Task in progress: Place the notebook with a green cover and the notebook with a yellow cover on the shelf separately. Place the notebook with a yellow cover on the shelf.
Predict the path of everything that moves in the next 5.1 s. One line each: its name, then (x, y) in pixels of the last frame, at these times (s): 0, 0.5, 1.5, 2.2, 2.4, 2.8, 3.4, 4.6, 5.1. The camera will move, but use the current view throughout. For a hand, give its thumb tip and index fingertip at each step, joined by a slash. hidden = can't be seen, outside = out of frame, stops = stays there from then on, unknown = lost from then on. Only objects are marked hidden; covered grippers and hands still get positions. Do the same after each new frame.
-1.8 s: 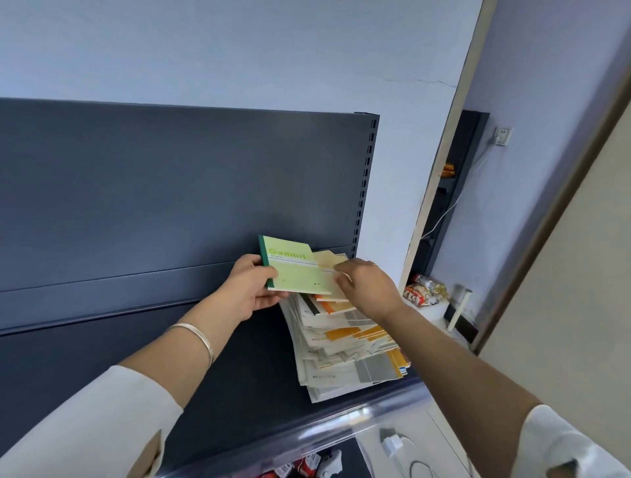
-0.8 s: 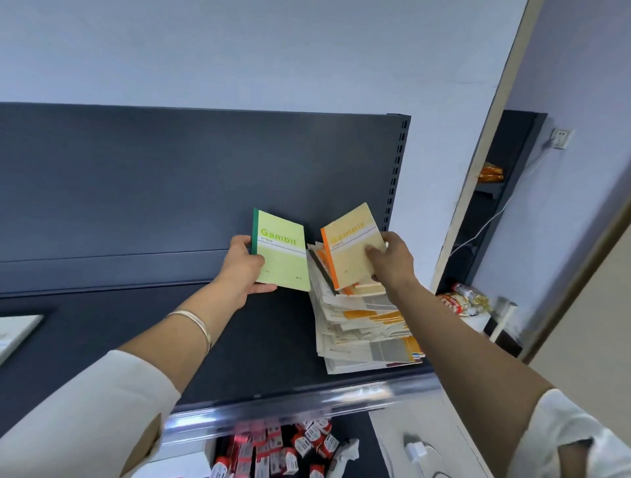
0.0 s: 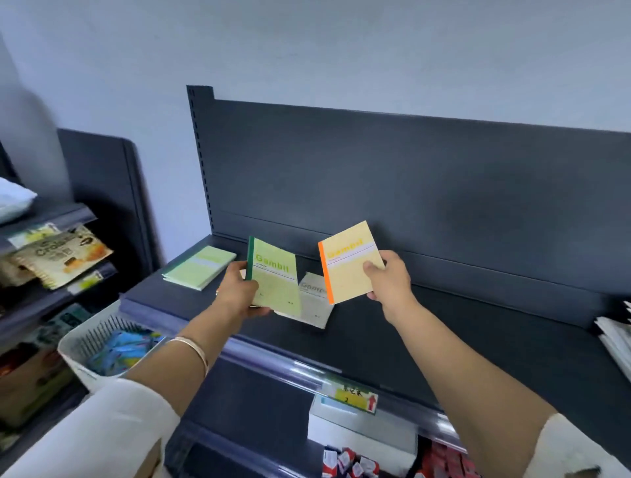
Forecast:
green Gambit notebook: (274, 277) (228, 262) (211, 269) (213, 270) (212, 271) (208, 270) (197, 265) stops
yellow Gambit notebook: (351, 261) (284, 246) (256, 266) (246, 276) (246, 279) (241, 278) (253, 279) stops
left hand: (252, 288)/(251, 265) (197, 266)/(203, 249) (179, 262)/(185, 254) (179, 261)/(187, 260) (177, 261)/(185, 260) (192, 254)/(200, 243) (289, 250)/(293, 247) outside outside
right hand: (370, 261)/(369, 254) (300, 245)/(298, 240) (266, 265)/(270, 263) (255, 281)/(259, 282) (255, 283)/(267, 280) (252, 275)/(264, 258) (330, 268)/(340, 259) outside outside

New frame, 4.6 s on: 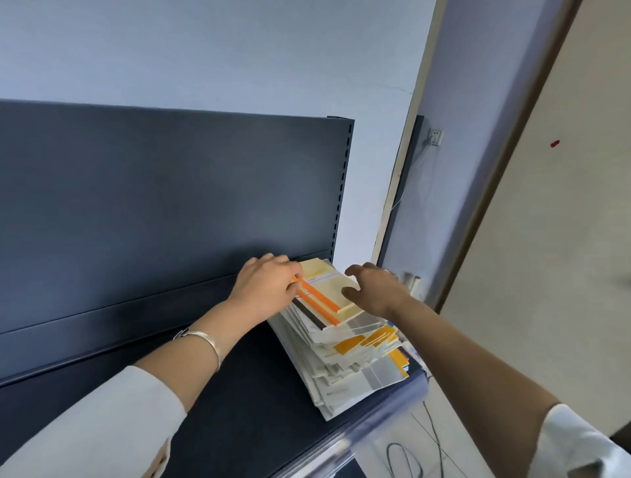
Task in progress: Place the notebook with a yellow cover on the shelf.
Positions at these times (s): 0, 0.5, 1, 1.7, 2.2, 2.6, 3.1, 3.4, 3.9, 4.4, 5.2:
yellow Gambit notebook: (328, 286) (331, 280) (346, 274) (262, 277) outside outside outside outside outside outside outside
yellow Gambit notebook: (325, 309) (325, 309) (302, 296) (194, 314) hidden hidden outside outside outside outside hidden
left hand: (300, 276)/(303, 269) (301, 277)/(298, 270) (309, 298)/(279, 289) (167, 326)/(149, 317) unknown
right hand: (341, 285)/(345, 269) (339, 277)/(347, 269) (360, 261)/(364, 254) (282, 268)/(285, 263) outside outside outside outside outside outside outside

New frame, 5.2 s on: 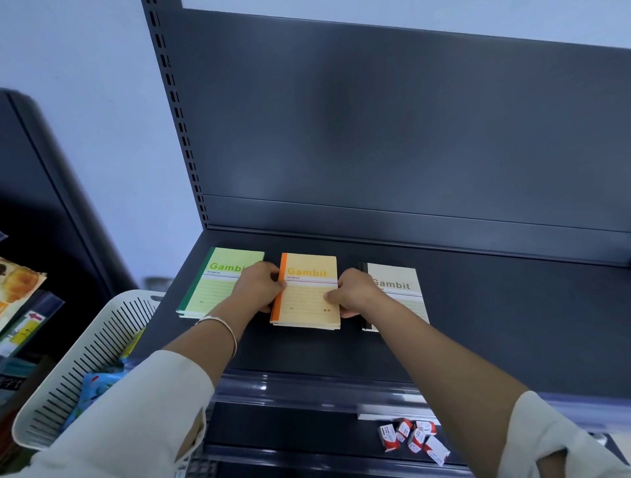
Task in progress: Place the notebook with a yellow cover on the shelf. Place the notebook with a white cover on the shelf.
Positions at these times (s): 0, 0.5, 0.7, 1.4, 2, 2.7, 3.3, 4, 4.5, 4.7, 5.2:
left hand: (286, 280)/(281, 272) (279, 270)/(273, 260) (293, 255)/(292, 251) outside outside outside outside outside outside outside outside
right hand: (332, 294)/(332, 297) (332, 275)/(337, 272) (352, 262)/(353, 251) outside outside outside outside outside outside outside outside

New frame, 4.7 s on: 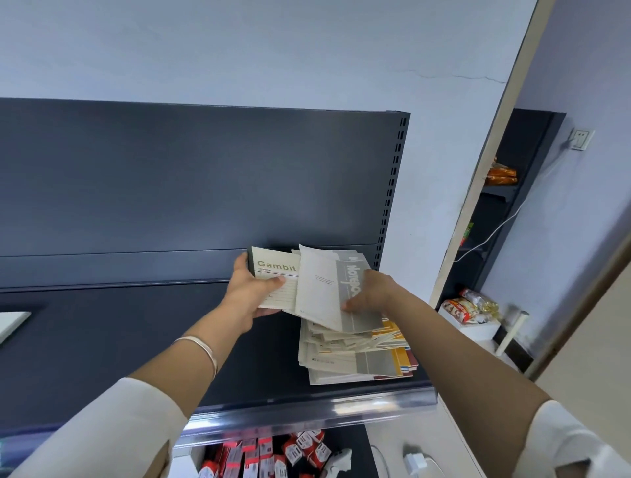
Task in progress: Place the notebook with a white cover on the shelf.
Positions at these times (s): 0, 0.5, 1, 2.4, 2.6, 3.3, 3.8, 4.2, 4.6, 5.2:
white Gambit notebook: (276, 280) (282, 269) (217, 266) (5, 345) outside outside outside outside outside outside
large gray notebook: (337, 289) (343, 254) (339, 261) (104, 344) (89, 346) (72, 350) (74, 340) stops
left hand: (284, 279)/(258, 252) (286, 274)/(257, 241) (211, 269)/(192, 251) outside outside outside outside outside outside outside
right hand: (340, 304)/(357, 284) (370, 250)/(367, 243) (377, 253)/(369, 247) (98, 355)/(121, 322) (71, 364)/(95, 331) (45, 361)/(78, 335) (1, 332)/(36, 309) outside/(1, 334) outside outside/(15, 304)

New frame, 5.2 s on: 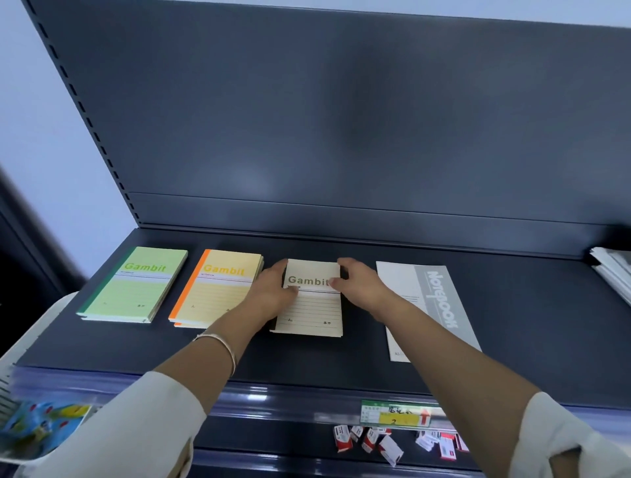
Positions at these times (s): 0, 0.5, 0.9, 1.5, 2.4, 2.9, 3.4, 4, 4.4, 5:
left hand: (297, 285)/(292, 260) (306, 335)/(313, 290) (307, 333)/(314, 287) (309, 331)/(314, 284) (306, 340)/(314, 291) (248, 318)/(247, 274) (210, 332)/(230, 277) (211, 326)/(226, 273) (201, 269)/(194, 259) (199, 283)/(208, 269)
right hand: (332, 277)/(338, 257) (319, 276)/(321, 258) (316, 267)/(320, 250) (314, 264)/(314, 255) (316, 272)/(317, 255) (283, 257)/(284, 240) (228, 261)/(243, 253) (228, 256)/(240, 241) (238, 253)/(265, 249) (228, 255)/(253, 258)

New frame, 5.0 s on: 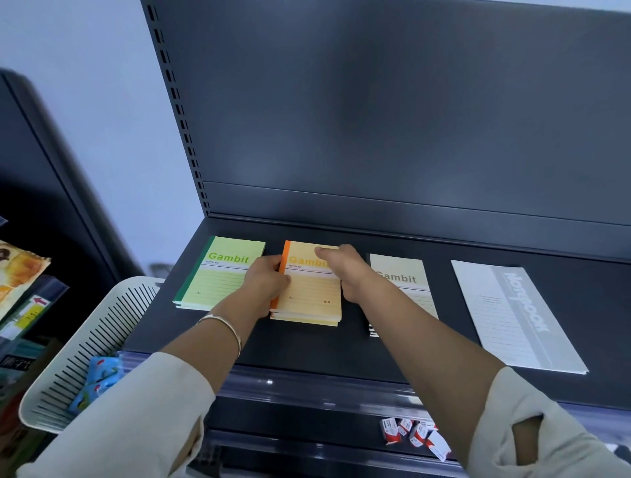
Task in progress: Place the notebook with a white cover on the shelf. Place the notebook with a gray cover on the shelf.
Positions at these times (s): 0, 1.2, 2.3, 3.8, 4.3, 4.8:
left hand: (286, 276)/(291, 263) (211, 272)/(207, 263) (200, 321)/(204, 268) (208, 308)/(206, 255) (320, 259)/(321, 244) (570, 313)/(557, 291)
right hand: (316, 250)/(332, 252) (238, 251)/(256, 238) (222, 263)/(241, 253) (227, 248)/(241, 229) (340, 247)/(341, 228) (628, 317)/(613, 288)

